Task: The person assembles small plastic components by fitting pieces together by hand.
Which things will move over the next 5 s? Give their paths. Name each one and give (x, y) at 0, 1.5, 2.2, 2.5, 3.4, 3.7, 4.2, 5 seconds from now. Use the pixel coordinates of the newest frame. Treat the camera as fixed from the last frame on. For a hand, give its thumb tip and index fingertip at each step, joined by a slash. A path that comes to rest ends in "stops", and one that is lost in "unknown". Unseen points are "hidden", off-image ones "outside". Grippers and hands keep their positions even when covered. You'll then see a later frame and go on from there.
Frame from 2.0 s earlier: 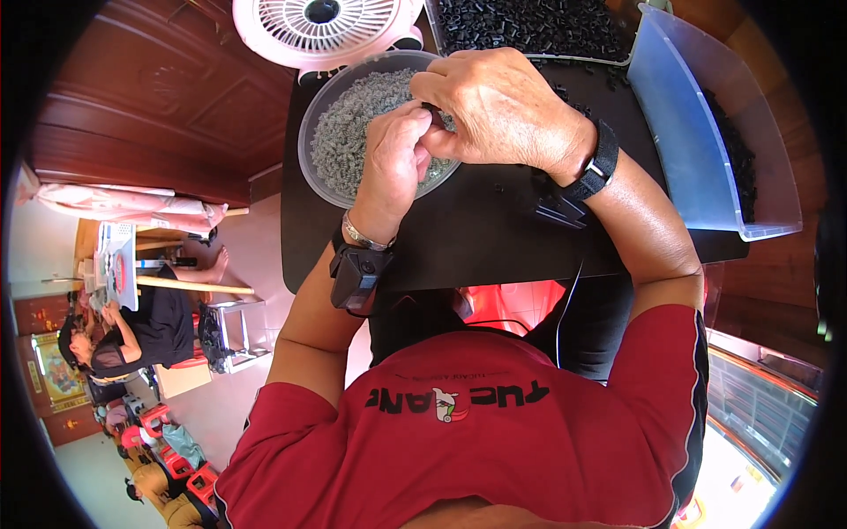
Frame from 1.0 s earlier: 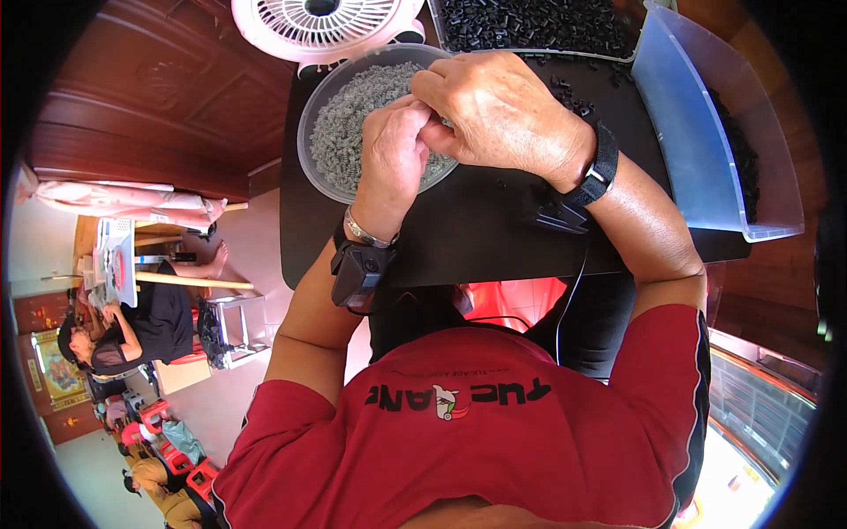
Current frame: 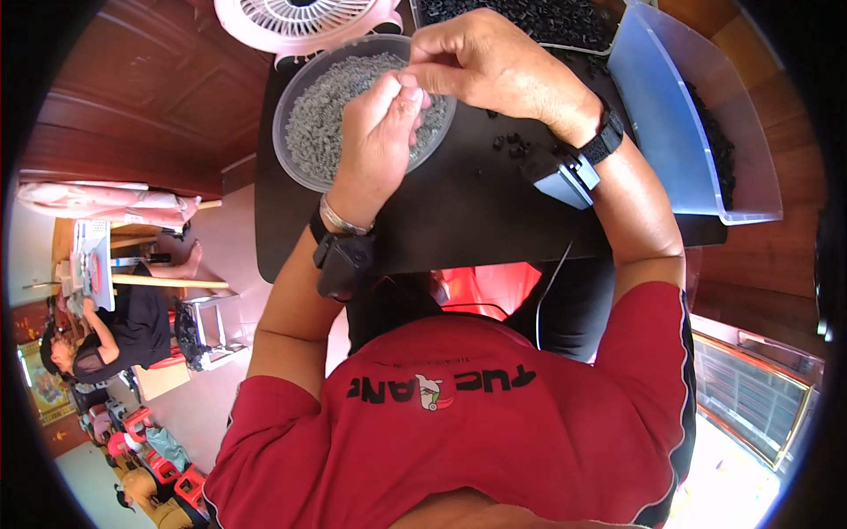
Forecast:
black plastic cap: hidden (429, 206) (429, 203) (428, 201) (424, 203) (434, 211) (444, 217) (451, 220)
small black plastic insert: hidden hidden hidden hidden (457, 199) (439, 213) (448, 216) (453, 222)
left hand: (414, 82)/(424, 101) (425, 212)/(431, 223) (423, 211)/(435, 220) (423, 207)/(433, 218) (421, 213)/(437, 216) (428, 219)/(444, 221) (439, 224)/(446, 225) (449, 229)/(443, 226)
right hand: (417, 76)/(432, 73) (575, 79)/(571, 74) (567, 86)/(559, 80) (566, 85)/(557, 80) (467, 205)/(459, 195) (449, 218)/(438, 209) (462, 218)/(452, 208) (466, 222)/(459, 215)

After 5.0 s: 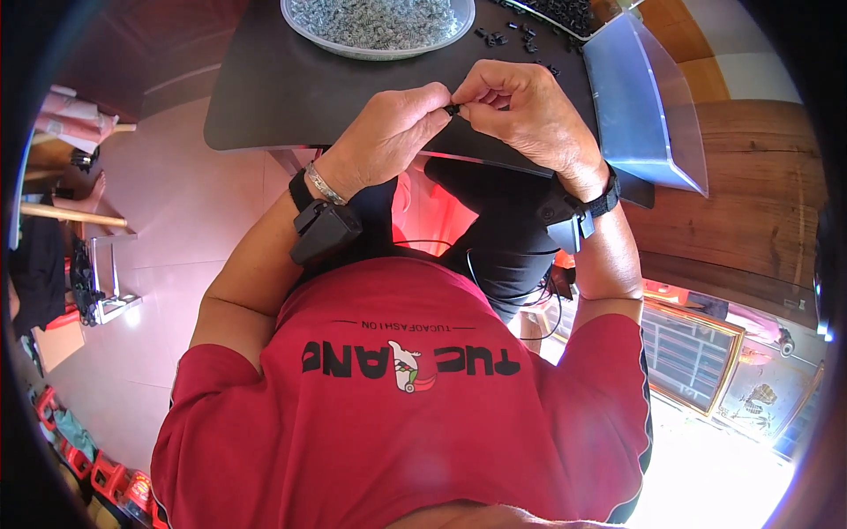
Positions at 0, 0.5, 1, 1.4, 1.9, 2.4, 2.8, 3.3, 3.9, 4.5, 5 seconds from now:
left hand: (447, 116)/(438, 116) (445, 113)/(443, 109) (446, 97)/(435, 97) (441, 90)/(441, 98) (454, 95)/(464, 103) (458, 100)/(467, 119) (458, 89)/(469, 114) (466, 102)/(454, 117) (450, 97)/(468, 111) (456, 99)/(466, 117) (456, 103)/(465, 119)
right hand: (472, 109)/(463, 104) (475, 105)/(468, 98) (461, 106)/(454, 91) (458, 105)/(456, 90) (471, 111)/(463, 91) (473, 114)/(465, 93) (468, 114)/(459, 84) (461, 114)/(454, 81) (461, 110)/(454, 88) (696, 81)/(706, 74) (542, 62)/(544, 62)

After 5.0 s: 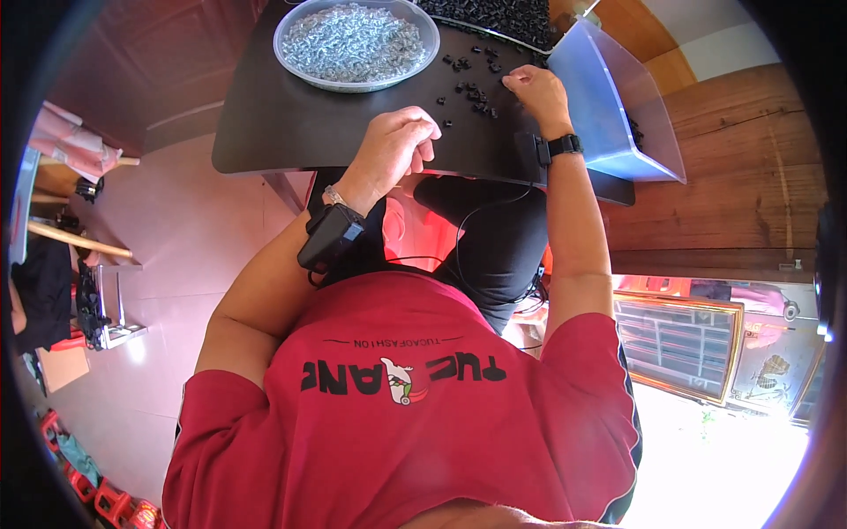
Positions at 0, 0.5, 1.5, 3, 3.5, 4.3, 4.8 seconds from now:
black plastic cap: hidden (502, 81) (388, 109) (368, 101) (371, 101) (390, 45) (367, 39)
right hand: (508, 78)/(511, 78) (504, 86)/(500, 82) (394, 120)/(400, 98) (381, 53)/(390, 46) (386, 34)/(400, 45) (373, 26)/(381, 45) (368, 36)/(374, 55)

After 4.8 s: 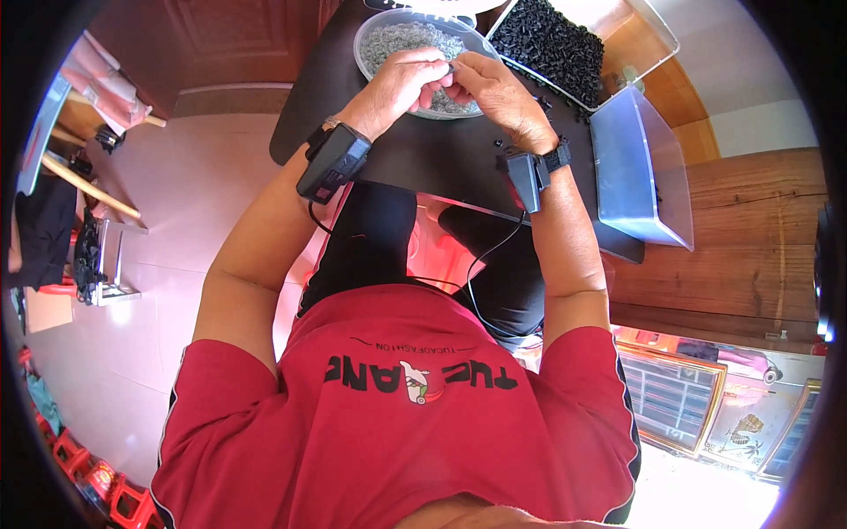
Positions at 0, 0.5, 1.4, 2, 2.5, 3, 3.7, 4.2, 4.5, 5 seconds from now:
black plastic cap: (450, 69) (450, 66) (449, 61) (475, 94) (466, 140) (462, 141) (458, 142) (460, 145) stops
small clear plastic piece: hidden hidden (477, 62) (498, 90) (473, 140) hidden hidden hidden hidden hidden
small black plastic insert: hidden hidden hidden hidden hidden hidden hidden hidden (489, 125) (470, 149)
left hand: (442, 64)/(445, 84) (457, 74)/(455, 81) (446, 51)/(449, 68) (469, 89)/(473, 106) (461, 133)/(464, 149) (471, 158)/(470, 174) (448, 137)/(453, 154) (451, 140)/(457, 156) stops
right hand: (449, 65)/(448, 84) (463, 63)/(456, 83) (486, 62)/(476, 70) (505, 93)/(491, 104) (483, 143)/(479, 155) (480, 163)/(476, 174) (558, 136)/(561, 131) (545, 131)/(540, 125) (497, 131)/(486, 121) (476, 152)/(469, 143)

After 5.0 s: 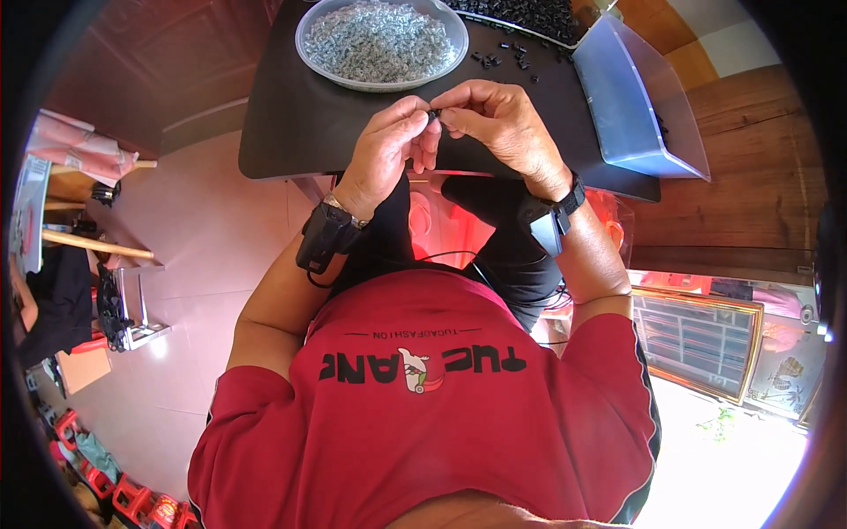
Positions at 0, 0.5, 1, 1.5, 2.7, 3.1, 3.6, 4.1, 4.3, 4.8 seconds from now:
black plastic cap: (431, 115) (441, 125) (449, 134) (448, 116) hidden hidden hidden hidden hidden hidden
small black plastic insert: (439, 114) (447, 122) (452, 129) hidden hidden hidden hidden hidden hidden hidden
left hand: (419, 110)/(434, 124) (434, 120)/(443, 134) (443, 130)/(448, 145) (447, 119)/(452, 127) (438, 102)/(450, 123) (432, 96)/(449, 115) (420, 113)/(433, 119) (423, 121)/(430, 133) (423, 120)/(427, 136) (434, 118)/(445, 134)
right hand: (446, 116)/(437, 108) (458, 123)/(454, 115) (461, 131)/(450, 119) (454, 120)/(448, 107) (443, 129)/(444, 106) (439, 122)/(439, 101) (525, 71)/(526, 58) (617, 63)/(618, 60) (539, 75)/(543, 73) (488, 107)/(479, 87)

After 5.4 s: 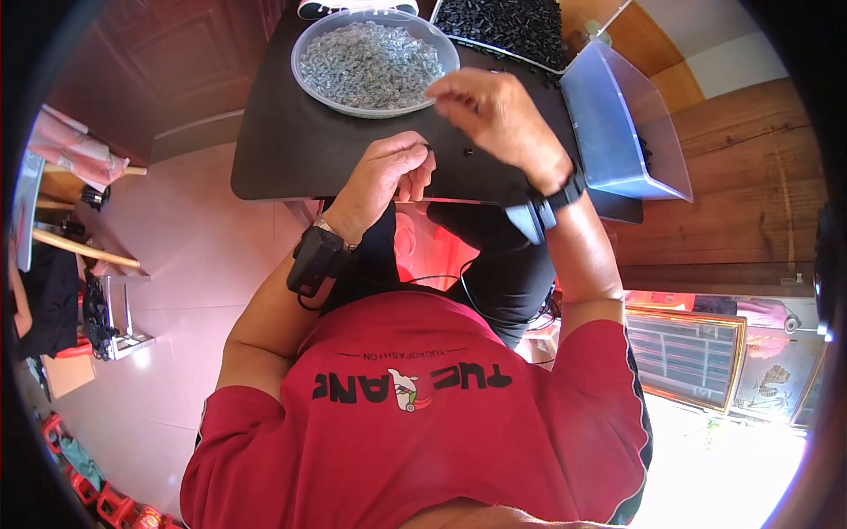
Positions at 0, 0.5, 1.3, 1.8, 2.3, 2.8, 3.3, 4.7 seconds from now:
left hand: (422, 148)/(428, 167) (421, 148)/(431, 164) (419, 144)/(433, 149) (411, 149)/(424, 160) (416, 151)/(426, 167) (418, 149)/(427, 164) stops
right hand: (442, 108)/(433, 98) (414, 74)/(418, 74) (436, 133)/(427, 124) (434, 150)/(430, 146) (524, 86)/(524, 89) (510, 98)/(512, 96) (514, 108)/(519, 107) (511, 80)/(507, 73)

